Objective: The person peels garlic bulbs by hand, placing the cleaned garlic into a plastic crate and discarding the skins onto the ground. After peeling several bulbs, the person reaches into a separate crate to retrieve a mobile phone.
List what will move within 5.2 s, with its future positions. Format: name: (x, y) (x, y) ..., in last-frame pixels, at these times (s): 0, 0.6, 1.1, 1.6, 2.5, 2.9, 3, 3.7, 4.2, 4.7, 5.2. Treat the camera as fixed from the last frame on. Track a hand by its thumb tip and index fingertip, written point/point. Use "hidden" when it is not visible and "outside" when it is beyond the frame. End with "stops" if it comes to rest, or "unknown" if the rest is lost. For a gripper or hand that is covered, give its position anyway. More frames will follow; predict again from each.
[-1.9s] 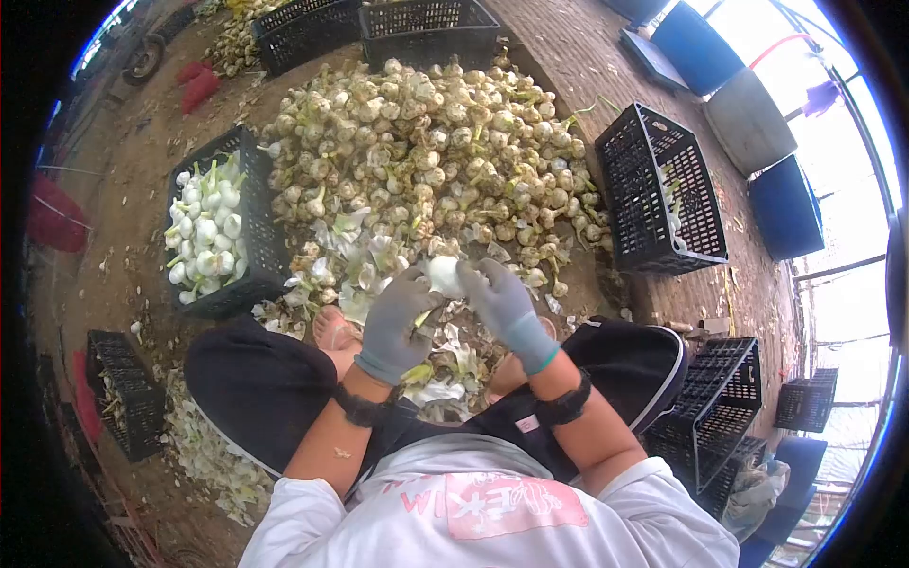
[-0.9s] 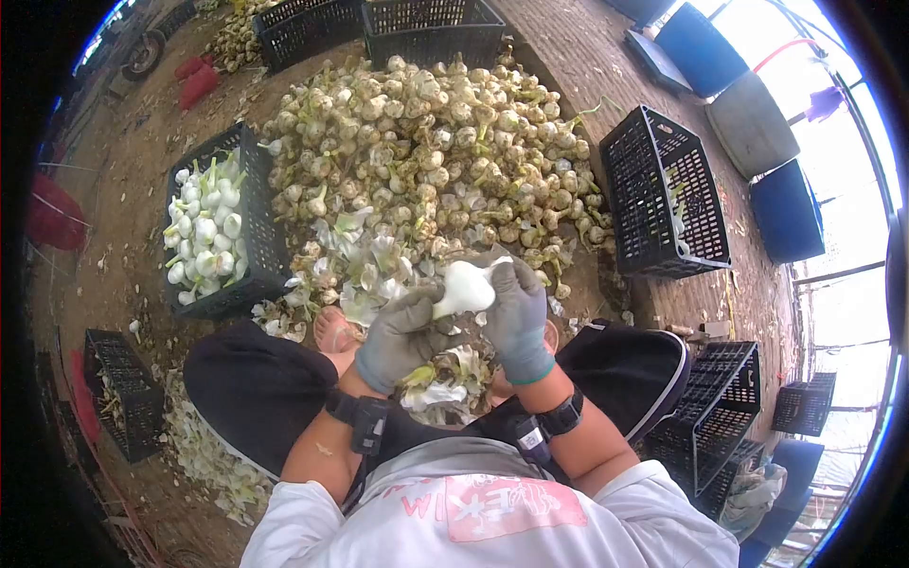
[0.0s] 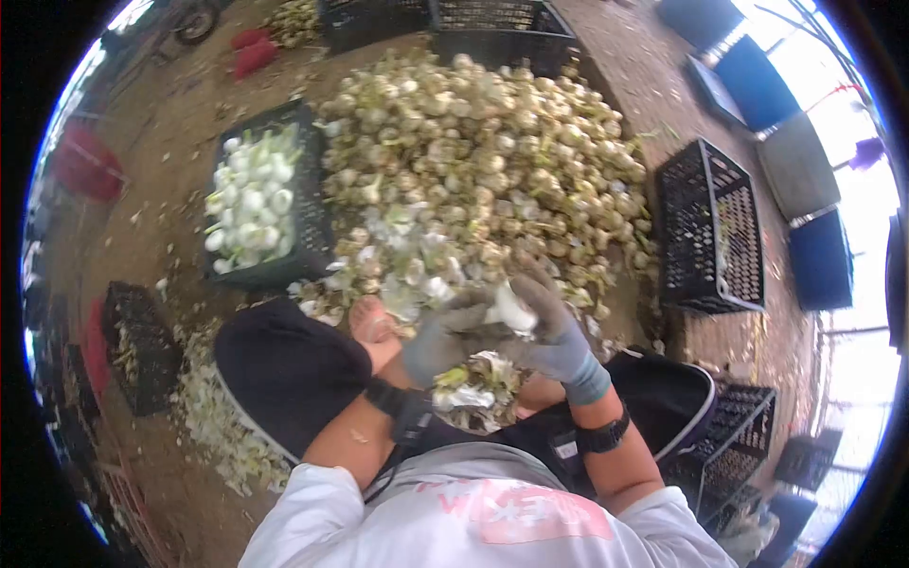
large garlic bulb with short stem: (514, 308) (751, 234) hidden hidden hidden hidden hidden hidden hidden hidden hidden
round garlic bulb with stem: hidden hidden hidden (487, 275) (510, 320) (516, 321) (514, 318) (524, 334) (525, 313) (493, 290) (482, 286)
left hand: (463, 305)/(488, 289) (510, 348)/(513, 326) (502, 350)/(509, 326) (488, 318)/(480, 275) (489, 303)/(490, 270) (492, 312)/(490, 278) (492, 311)/(491, 279) (489, 330)/(489, 317) (491, 337)/(499, 297) (470, 293)/(473, 280) (463, 294)/(469, 279)
right hand: (495, 345)/(512, 268) (748, 225)/(735, 227) (496, 243)/(500, 230) (520, 255)/(520, 240) (506, 344)/(509, 323) (508, 340)/(517, 322) (507, 340)/(511, 325) (536, 303)/(509, 306) (538, 299)/(535, 286) (526, 313)/(532, 297) (523, 309)/(535, 280)

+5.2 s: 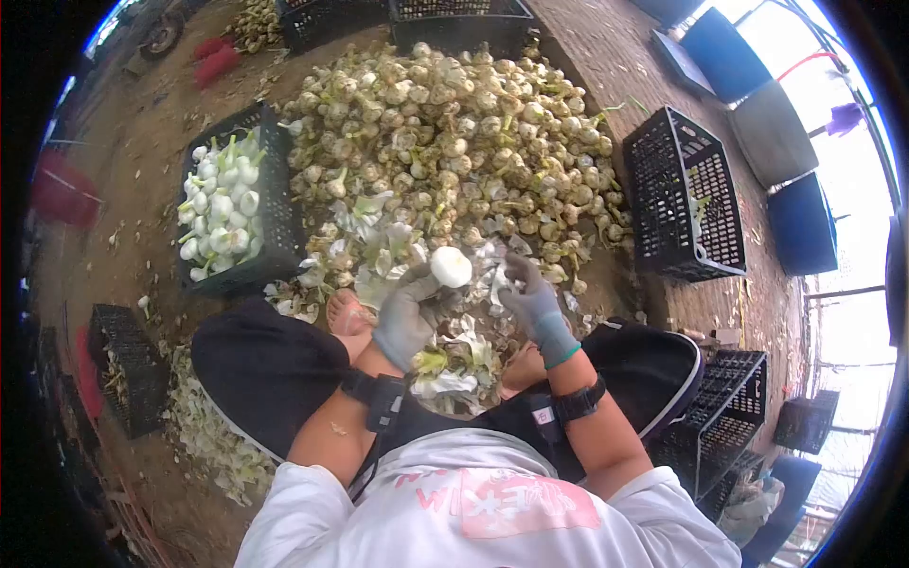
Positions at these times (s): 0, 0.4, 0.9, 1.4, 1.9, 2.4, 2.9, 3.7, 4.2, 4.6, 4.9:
round garlic bulb with stem: (450, 267) (227, 191) (178, 227) stops
garlic bulb with green stem: hidden hidden hidden hidden hidden (451, 260) (451, 294) (475, 342) (458, 283) (435, 273) (432, 273)
left hand: (427, 274)/(433, 259) (227, 200)/(225, 195) (389, 264)/(372, 231) (446, 365)/(441, 362) (445, 272)/(449, 263) (410, 239)/(423, 234) (421, 279)/(426, 266) (395, 279)/(393, 259) (436, 291)/(430, 277) (406, 280)/(406, 266) (401, 281)/(411, 269)
right hand: (492, 285)/(502, 255) (454, 316)/(450, 309) (441, 316)/(440, 314) (454, 298)/(458, 297) (479, 291)/(479, 285) (434, 275)/(455, 237) (441, 312)/(452, 288) (491, 295)/(435, 277) (475, 273)/(475, 248) (472, 278)/(478, 276) (446, 304)/(455, 258)

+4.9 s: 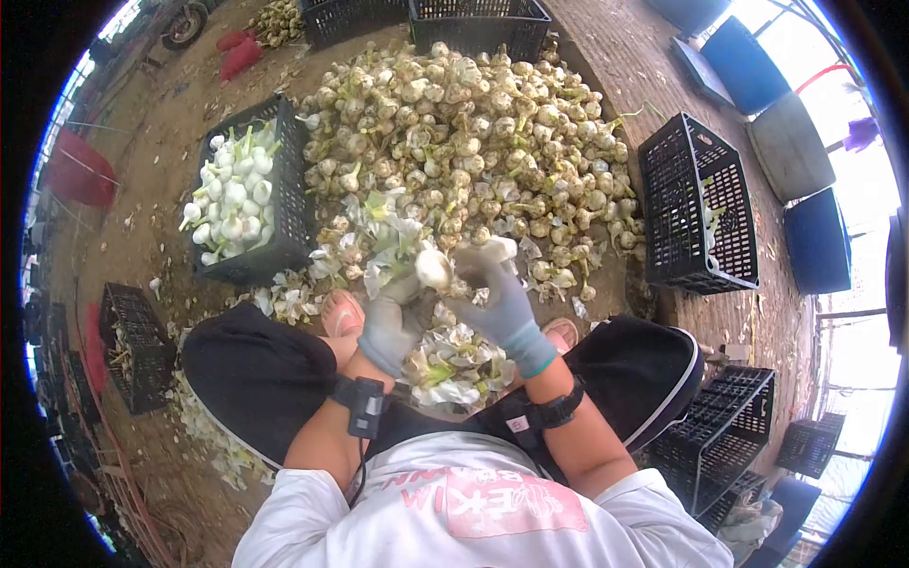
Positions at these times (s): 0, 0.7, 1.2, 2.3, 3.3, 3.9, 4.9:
left hand: (402, 274)/(412, 263) (425, 286)/(419, 278) (398, 269)/(397, 259) (420, 277)/(418, 266) (397, 267)/(389, 255) (448, 249)/(451, 246) (409, 211)/(435, 218)
right hand: (444, 299)/(455, 253) (448, 281)/(463, 271) (450, 282)/(456, 268) (469, 268)/(481, 267) (475, 276)/(477, 278) (470, 282)/(476, 275) (449, 260)/(464, 234)

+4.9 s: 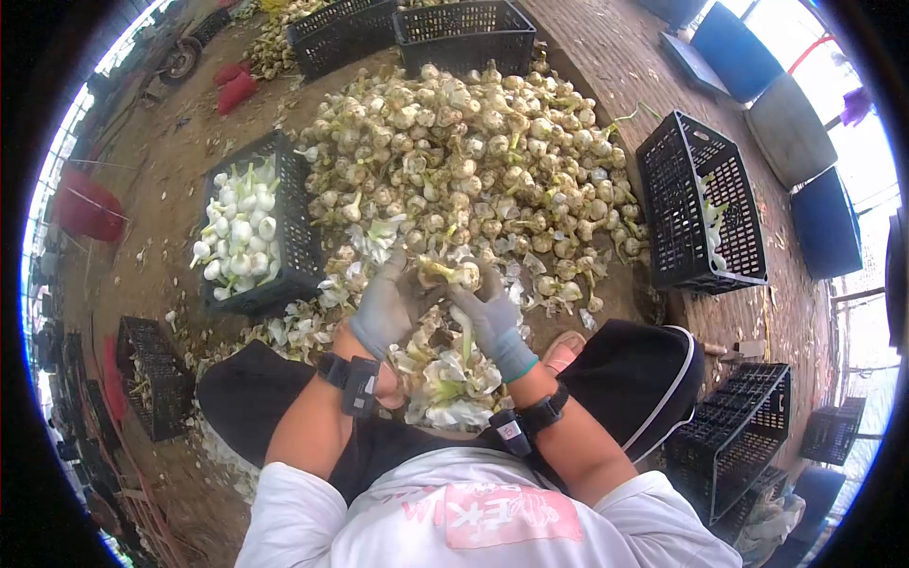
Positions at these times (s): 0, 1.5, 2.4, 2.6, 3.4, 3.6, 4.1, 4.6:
garlic bulb with long stem: (464, 277) (461, 316) (479, 352) (486, 358) (497, 327) (499, 320) (513, 313) (521, 308)
small garlic bulb with stem: hidden hidden (453, 319) (459, 334) (461, 304) (447, 291) (430, 291) (447, 302)
left hand: (400, 246)/(426, 249) (425, 310)/(422, 292) (436, 337)/(443, 311) (430, 329)/(433, 307) (447, 325)/(443, 316) (431, 315)/(423, 306) (395, 299)/(402, 283) (423, 314)/(442, 303)
right hand: (443, 289)/(459, 261) (437, 332)/(457, 290) (463, 306)/(445, 318) (464, 318)/(449, 333) (475, 294)/(467, 298) (502, 278)/(478, 284) (500, 284)/(503, 256) (520, 276)/(502, 268)

